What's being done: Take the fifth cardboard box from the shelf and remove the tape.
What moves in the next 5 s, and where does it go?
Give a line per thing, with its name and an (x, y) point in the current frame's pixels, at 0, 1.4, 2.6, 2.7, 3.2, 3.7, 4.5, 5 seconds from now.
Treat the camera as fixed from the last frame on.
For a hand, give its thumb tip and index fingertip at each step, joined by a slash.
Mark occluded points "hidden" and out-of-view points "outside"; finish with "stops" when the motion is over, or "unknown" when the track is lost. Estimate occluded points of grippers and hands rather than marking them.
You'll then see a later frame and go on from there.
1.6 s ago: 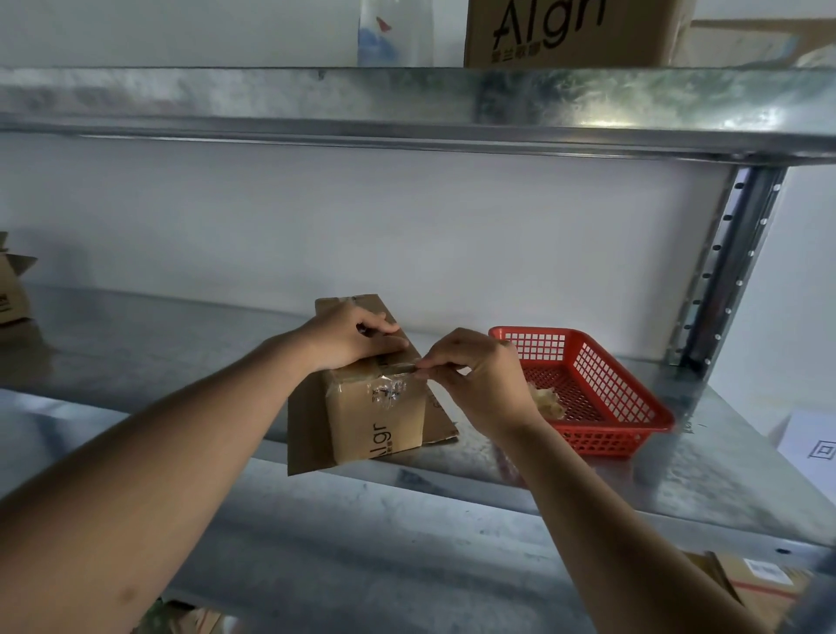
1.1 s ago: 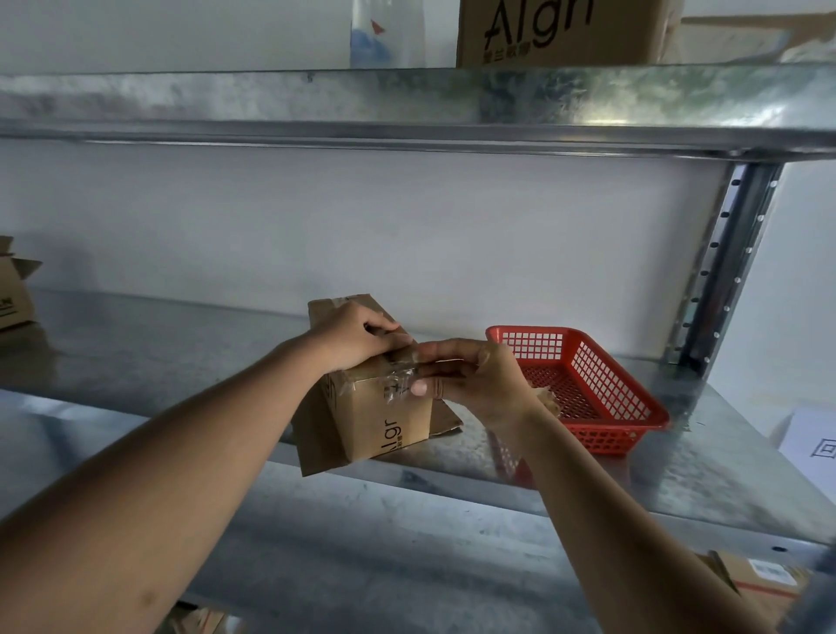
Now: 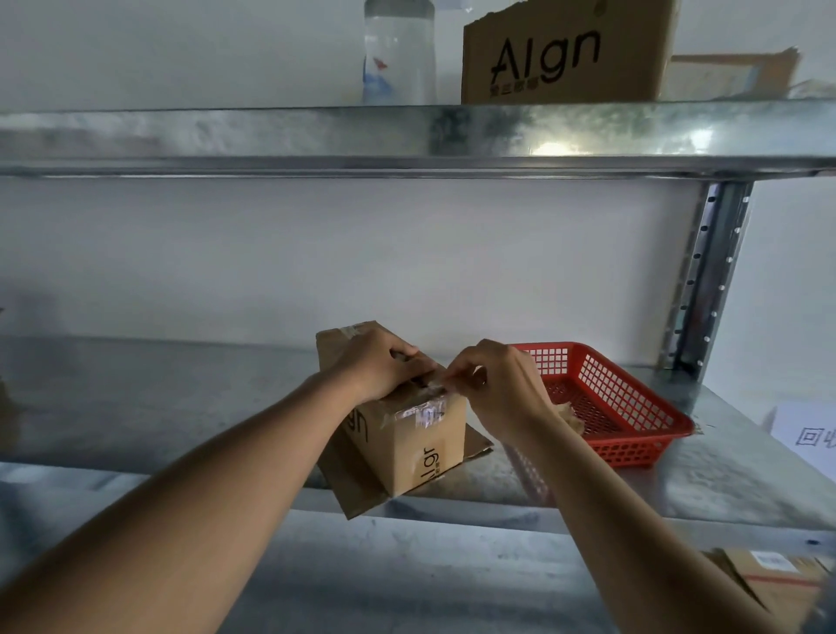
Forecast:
small brown Algn cardboard box: (395, 416) (390, 400) (395, 390) (395, 390) (394, 389) (395, 390) (361, 392) (364, 390)
clear packing tape strip: (430, 401) (420, 379) (427, 370) (427, 370) (426, 373) (422, 371) (414, 368) (411, 365)
left hand: (433, 358)/(425, 355) (438, 347)/(426, 352) (441, 338)/(428, 344) (440, 338)/(428, 347) (439, 339)/(427, 348) (438, 337)/(429, 343) (413, 351)/(410, 337) (410, 351)/(411, 336)
right hand: (449, 380)/(443, 378) (441, 369)/(440, 355) (445, 356)/(444, 356) (439, 360)/(439, 359) (441, 360)/(437, 374) (435, 359)/(427, 351) (422, 367)/(429, 363) (421, 375)/(420, 364)

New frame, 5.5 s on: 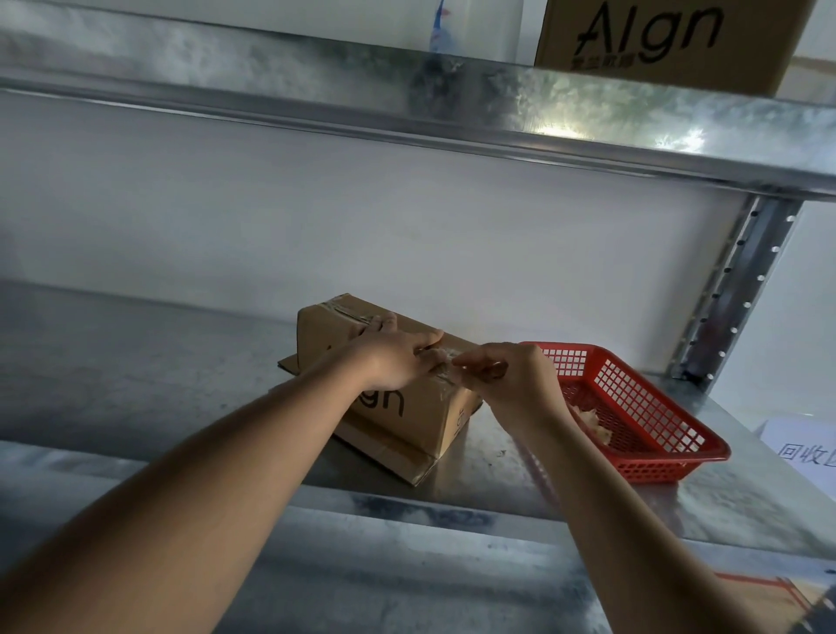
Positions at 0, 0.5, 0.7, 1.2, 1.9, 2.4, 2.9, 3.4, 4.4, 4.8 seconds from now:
small brown Algn cardboard box: (385, 382) (383, 383) (384, 383) (382, 382) (380, 382) (363, 383) (371, 380) (419, 390) (455, 402) (441, 403)
clear packing tape strip: (445, 363) (444, 368) (448, 367) (448, 370) (448, 370) (443, 366) (458, 363) (527, 369) (527, 376) (506, 381)
left hand: (446, 346)/(440, 327) (444, 345)/(439, 327) (446, 346)/(440, 328) (444, 345)/(438, 327) (441, 344)/(439, 325) (440, 341)/(429, 320) (444, 342)/(439, 323) (496, 354)/(479, 334) (513, 361)/(497, 343) (493, 362)/(480, 343)
right hand: (448, 373)/(452, 362) (456, 367)/(452, 376) (455, 367)/(468, 356) (447, 381)/(455, 376) (454, 373)/(463, 342) (461, 378)/(450, 371) (472, 369)/(468, 366) (566, 384)/(547, 373) (543, 403)/(543, 390) (527, 411)/(519, 411)

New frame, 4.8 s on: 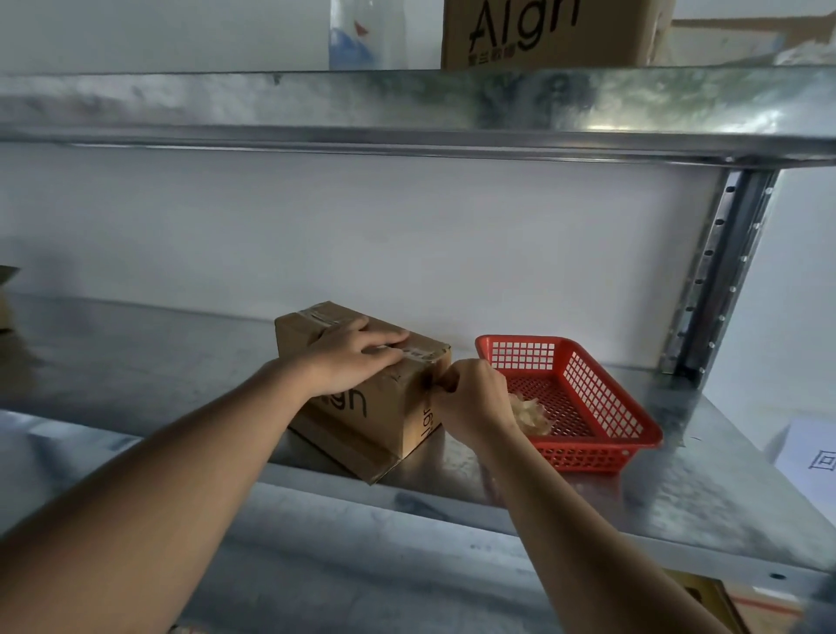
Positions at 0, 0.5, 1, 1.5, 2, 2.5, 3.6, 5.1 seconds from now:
small brown Algn cardboard box: (362, 386) (362, 387) (365, 387) (365, 386) (356, 385) (344, 376) (316, 378) (334, 382)
clear packing tape strip: (428, 366) (428, 368) (421, 363) (418, 360) (405, 356) (380, 351) (286, 346) (320, 338)
left hand: (406, 346)/(410, 331) (413, 359)/(409, 335) (416, 359)/(411, 335) (415, 357)/(413, 336) (400, 362)/(402, 341) (374, 361)/(384, 352) (296, 336)/(303, 338) (300, 341)/(309, 318)
right hand: (448, 395)/(443, 396) (448, 387)/(434, 396) (430, 382)/(432, 360) (445, 374)/(420, 376) (434, 346)/(409, 353) (394, 347)/(373, 347) (279, 346)/(297, 353) (331, 312)/(321, 307)

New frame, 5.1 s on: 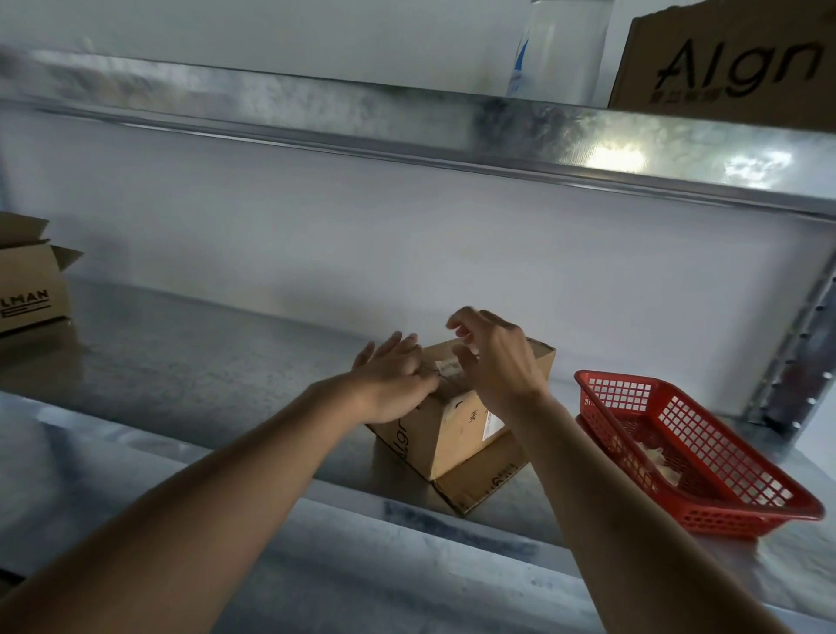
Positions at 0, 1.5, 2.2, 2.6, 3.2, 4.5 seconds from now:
clear packing tape strip: (449, 369) (464, 364) (450, 360) (450, 360) (465, 360) (450, 359)
left hand: (434, 371)/(424, 342) (454, 376)/(443, 344) (455, 375)/(452, 340) (459, 390)/(459, 354) (437, 364)/(428, 367) (436, 355)/(441, 344)
right hand: (463, 342)/(453, 336) (487, 350)/(473, 340) (453, 339)/(454, 290) (448, 353)/(455, 346) (488, 349)/(463, 347) (476, 358)/(453, 354)

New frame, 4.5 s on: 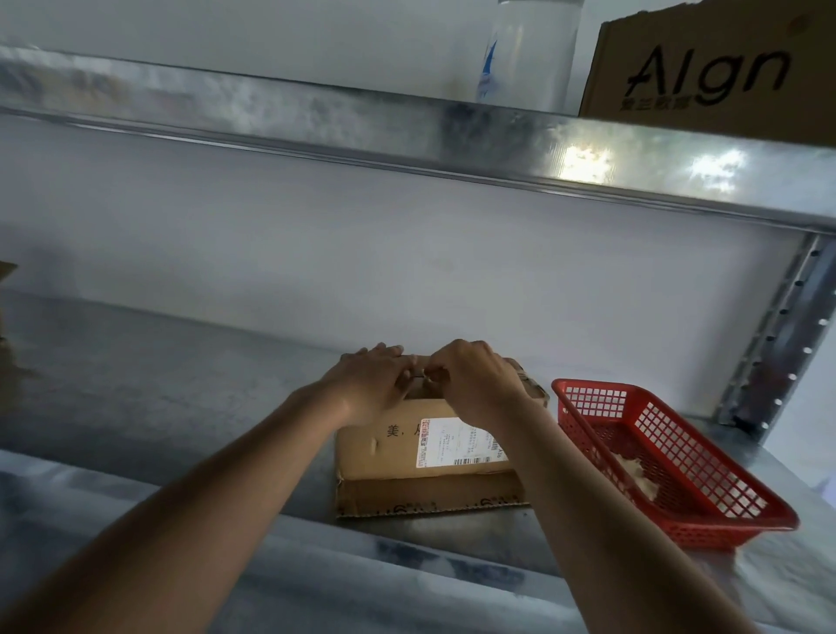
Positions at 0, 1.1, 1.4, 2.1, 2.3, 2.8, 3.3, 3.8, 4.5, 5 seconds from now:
small brown Algn cardboard box: (435, 435) (438, 435) (437, 433) (428, 422) (428, 424) (427, 425) (422, 421) stops
clear packing tape strip: (423, 375) (463, 372) (463, 370) (517, 363) (504, 367) (479, 379) (522, 372) (506, 377) (529, 379) (520, 383)
left hand: (409, 371)/(414, 358) (403, 368)/(414, 354) (404, 369)/(415, 359) (433, 369)/(437, 357) (436, 372)/(439, 368) (437, 372)/(448, 368) (450, 370)/(458, 366) (492, 380)/(481, 384) (486, 383)/(481, 369) (486, 382)/(483, 364)
right hand: (450, 374)/(427, 370) (480, 368)/(467, 365) (472, 365)/(462, 349) (537, 355)/(538, 332) (520, 363)/(500, 338) (486, 370)/(493, 372) (535, 367)/(540, 363) (505, 375)/(493, 371) (532, 381)/(524, 368) (513, 376)/(515, 388)

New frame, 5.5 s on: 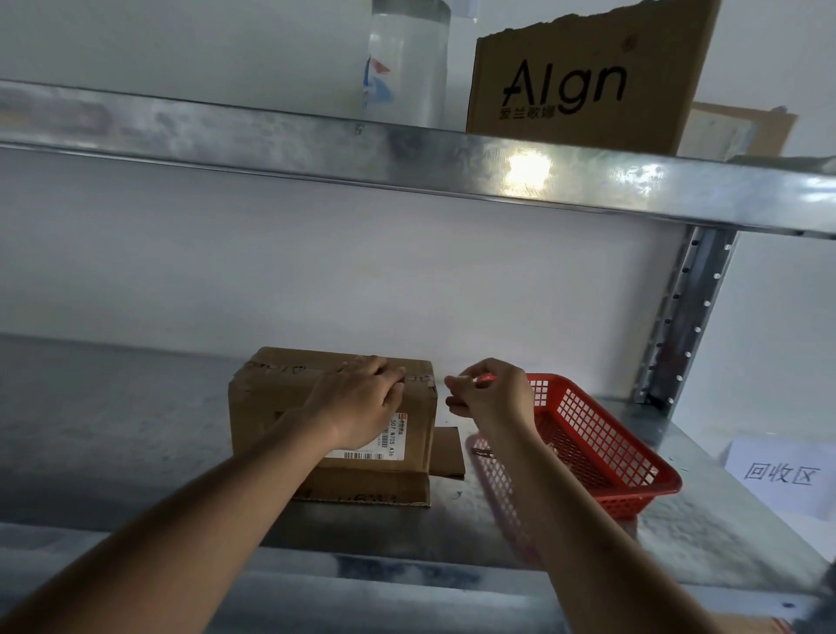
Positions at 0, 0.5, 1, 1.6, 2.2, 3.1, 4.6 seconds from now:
small brown Algn cardboard box: (334, 422) (360, 431) (383, 437) (388, 439) (388, 440) (296, 446) (261, 401)
clear packing tape strip: (451, 382) (492, 387) (545, 448) stops
left hand: (401, 383)/(402, 365) (432, 387)/(422, 383) (458, 394)/(444, 382) (463, 405)/(450, 375) (466, 412)/(453, 376) (298, 430)/(257, 369) (175, 374)/(112, 342)
right hand: (450, 380)/(463, 381) (490, 387)/(495, 384) (546, 429)/(542, 434) (542, 428)/(545, 439) (499, 394)/(492, 399) (390, 344)/(393, 379) (368, 334)/(395, 322)

